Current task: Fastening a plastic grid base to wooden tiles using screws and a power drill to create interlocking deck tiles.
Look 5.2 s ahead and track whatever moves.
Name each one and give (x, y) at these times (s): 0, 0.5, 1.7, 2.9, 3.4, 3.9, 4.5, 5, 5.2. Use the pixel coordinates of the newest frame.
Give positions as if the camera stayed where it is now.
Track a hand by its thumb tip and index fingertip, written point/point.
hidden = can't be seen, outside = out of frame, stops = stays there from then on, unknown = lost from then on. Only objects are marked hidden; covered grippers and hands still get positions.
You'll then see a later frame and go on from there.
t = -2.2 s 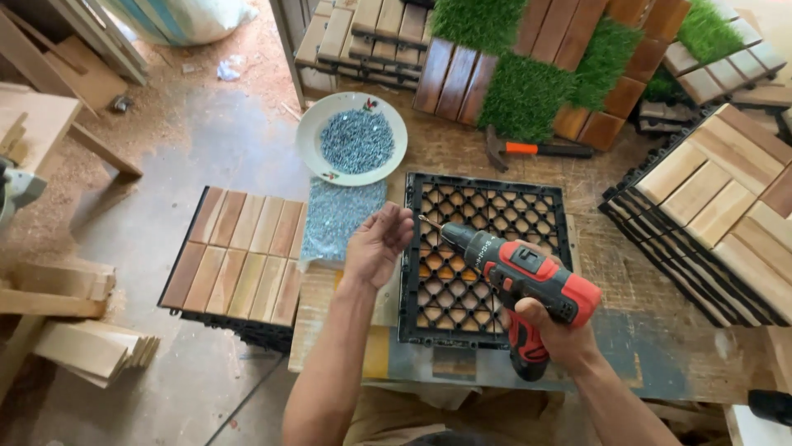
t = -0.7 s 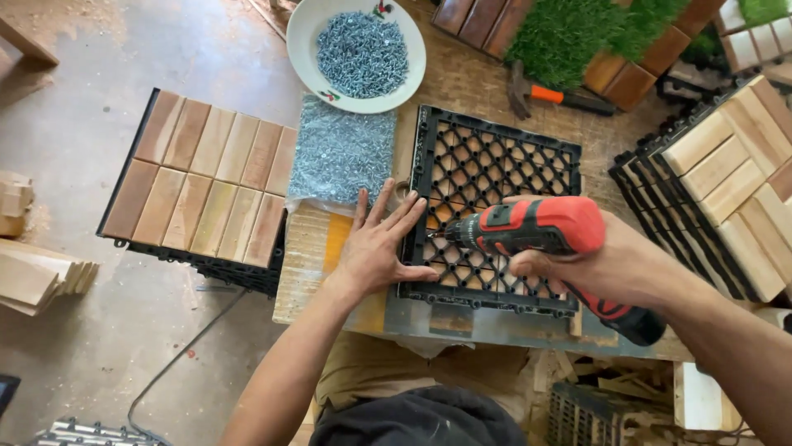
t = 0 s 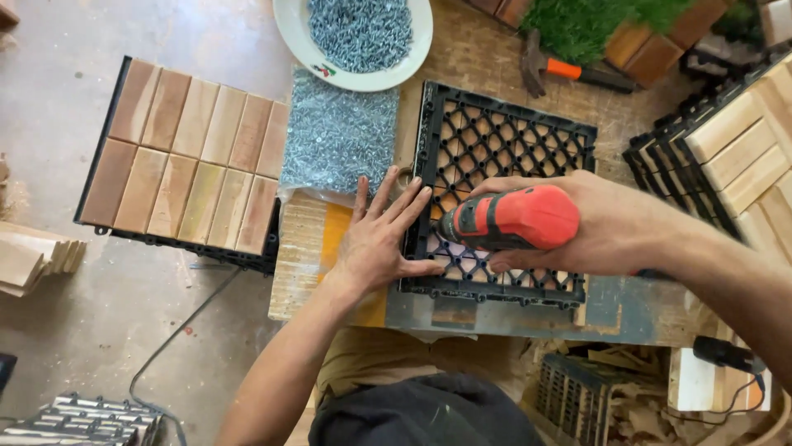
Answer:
red and black cordless drill: (514, 218) (552, 225) (624, 284) (596, 276) (598, 284) (598, 312) (581, 340) (589, 236) (573, 216)
small silver screw: hidden hidden hidden hidden (451, 176) (457, 207) (453, 244) (456, 211) (450, 207)
left hand: (443, 272)/(429, 187) (403, 145)/(403, 129) (368, 55)/(358, 55) (362, 28)/(352, 34) (437, 165)/(440, 156) (449, 208)/(455, 202) (449, 249)/(454, 242) (448, 234)/(409, 170) (450, 233)/(412, 170)
right hand: (491, 267)/(467, 200) (536, 280)/(502, 196) (594, 312)/(607, 243) (566, 302)/(581, 237) (568, 315)/(585, 242) (569, 339)/(584, 257) (545, 369)/(568, 291) (576, 269)/(557, 208) (545, 248)/(522, 212)

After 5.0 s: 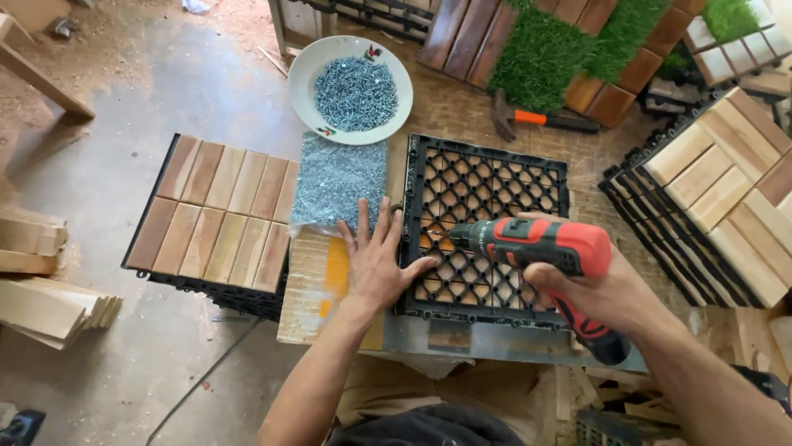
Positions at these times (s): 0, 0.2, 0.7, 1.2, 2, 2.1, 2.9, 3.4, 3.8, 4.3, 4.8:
red and black cordless drill: (541, 244) (522, 227) (480, 196) (470, 200) (583, 264) (584, 274) (609, 291) (580, 297) (578, 321) (567, 201) (514, 171)
small silver screw: hidden hidden hidden hidden hidden hidden (445, 187) (457, 215) (465, 245) (455, 203) (436, 196)
left hand: (437, 262)/(399, 208) (438, 261)/(402, 208) (437, 260)/(401, 212) (436, 260)/(400, 212) (366, 121)/(349, 109) (365, 118)/(356, 123) (436, 172)/(437, 172) (451, 208)/(456, 213) (464, 234)/(462, 242) (468, 237)/(426, 178) (470, 240)/(426, 185)
right hand: (529, 271)/(516, 225) (499, 253)/(484, 229) (454, 240)/(448, 214) (453, 244)/(443, 200) (569, 283)/(554, 270) (571, 293)/(561, 284) (611, 318)/(567, 302) (565, 316)/(570, 259) (559, 353)/(569, 277) (543, 220)/(543, 223) (480, 200)/(496, 204)

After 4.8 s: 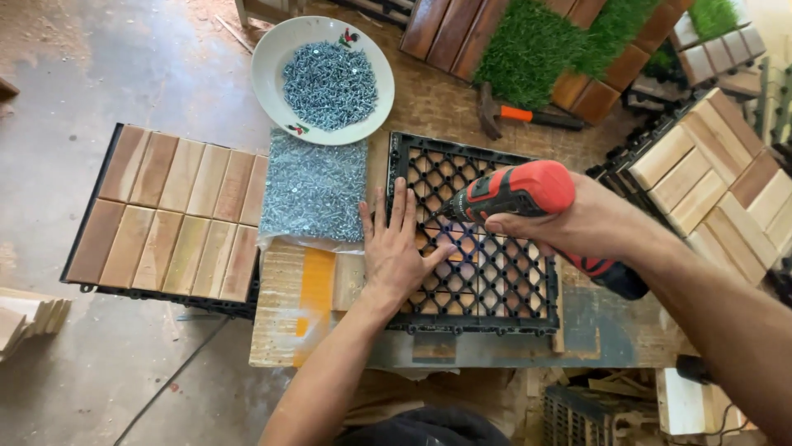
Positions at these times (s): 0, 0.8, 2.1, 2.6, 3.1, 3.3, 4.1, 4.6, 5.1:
red and black cordless drill: (516, 193) (503, 180) (609, 315) (593, 330) (634, 283) (619, 229) (565, 176) (551, 180) (555, 188)
small silver screw: hidden hidden (472, 215) (463, 232) (517, 235) (506, 215) hidden hidden hidden
left hand: (458, 250)/(412, 191) (454, 247)/(414, 193) (468, 220)/(465, 199) (457, 231)/(463, 228) (464, 214)/(449, 198) (481, 239)/(442, 180) (477, 239)/(441, 181) (474, 241)/(445, 188) (329, 122)/(325, 117)
right hand: (479, 225)/(494, 227) (454, 215)/(489, 204) (575, 331)/(577, 351) (575, 358)/(581, 289) (599, 306)/(595, 271) (583, 248)/(586, 250) (526, 213)/(558, 224) (512, 223)/(534, 199) (516, 235)/(545, 211)

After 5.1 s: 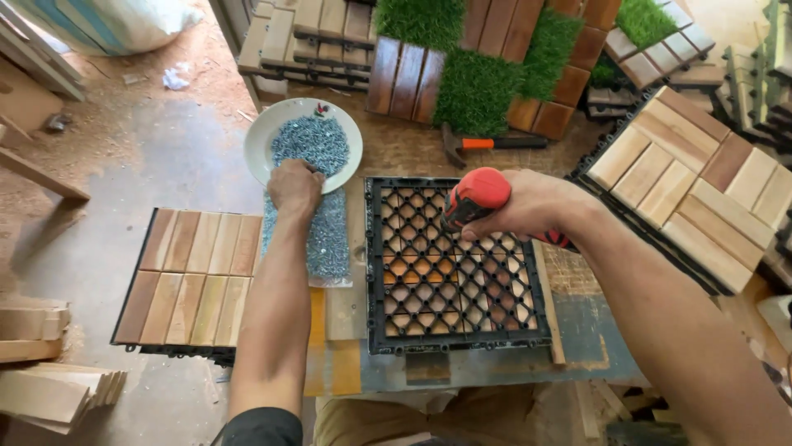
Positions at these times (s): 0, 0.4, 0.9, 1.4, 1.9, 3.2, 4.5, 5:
red and black cordless drill: (475, 199) (494, 203) (554, 279) (590, 332) (618, 269) (545, 208) (577, 248) (583, 250)
small silver screw: hidden hidden (429, 226) (467, 278) (503, 238) (474, 225) (471, 249) (473, 247)
left hand: (319, 179)/(316, 176) (315, 162)/(309, 161) (421, 225)/(418, 222) (467, 271)/(458, 262) (472, 242)/(444, 203) (471, 255)/(435, 201) (479, 254)/(470, 245) (476, 252)/(468, 243)
right hand: (447, 243)/(477, 220) (472, 235)/(484, 221) (524, 301)/(528, 316) (562, 365)/(567, 303) (589, 278)/(591, 299) (519, 228)/(520, 221) (555, 271)/(562, 282) (562, 272)/(567, 276)

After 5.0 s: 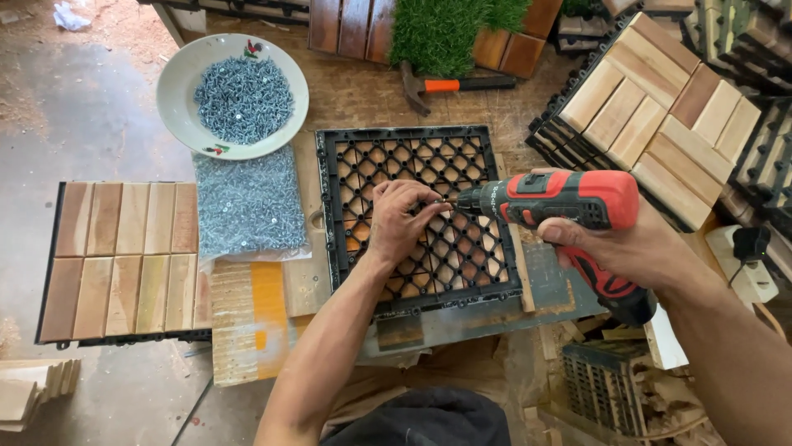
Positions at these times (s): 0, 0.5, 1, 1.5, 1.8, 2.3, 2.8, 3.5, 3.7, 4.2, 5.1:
red and black cordless drill: (563, 202) (564, 209) (534, 173) (506, 154) (496, 171) (512, 161) (523, 175) (569, 216) (559, 249) (542, 258) (506, 130)
small silver screw: hidden hidden hidden hidden hidden hidden hidden (394, 173) (414, 179) (424, 192) (425, 158)
left hand: (446, 208)/(438, 199) (456, 217)/(450, 201) (471, 235)/(427, 167) (458, 235)/(422, 163) (437, 227)/(390, 160) (362, 153)/(350, 129) (250, 130)/(244, 125) (391, 180)/(385, 163) (400, 174)/(409, 176) (414, 181)/(424, 189) (429, 193)/(373, 138)
right hand: (541, 228)/(545, 230) (545, 239)/(529, 197) (503, 204)/(523, 208) (479, 195)/(482, 168) (482, 211)/(470, 168) (493, 200)/(498, 186) (493, 201)/(520, 193) (529, 247)/(539, 255) (521, 281)/(526, 288) (510, 287)/(532, 224) (478, 155)/(491, 144)

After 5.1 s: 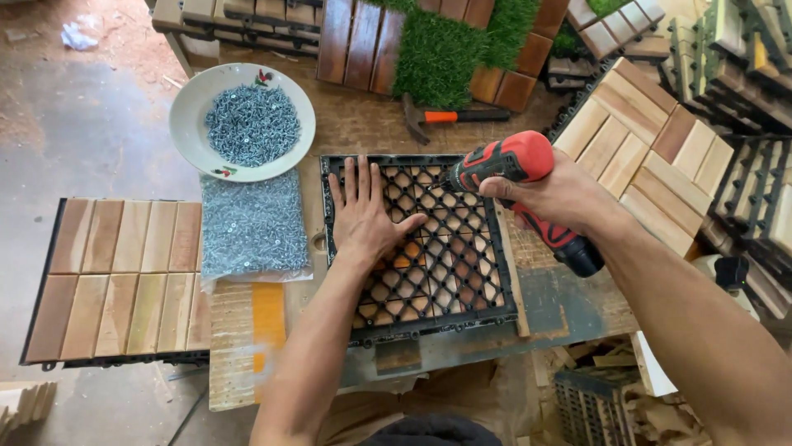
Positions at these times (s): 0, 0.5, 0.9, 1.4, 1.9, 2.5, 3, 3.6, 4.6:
red and black cordless drill: (504, 164) (480, 131) (478, 139) (487, 155) (432, 204) (507, 275) (566, 337) (509, 250) (449, 214)
small silver screw: hidden hidden hidden hidden (252, 151) (372, 209) (442, 265) (412, 255) hidden
left hand: (427, 219)/(374, 165) (430, 221)/(375, 166) (427, 218)/(373, 162) (272, 156)/(259, 147) (257, 148)/(254, 145) (359, 196)/(374, 197) (438, 258)/(446, 268) (430, 292)/(380, 214) (431, 292)/(379, 215)
right hand: (477, 186)/(489, 176) (452, 169)/(472, 165) (460, 178)/(461, 165) (470, 189)/(466, 164) (407, 235)/(416, 242) (477, 309)/(487, 288) (543, 381)/(551, 290) (489, 293)/(476, 257) (430, 262)/(411, 231)

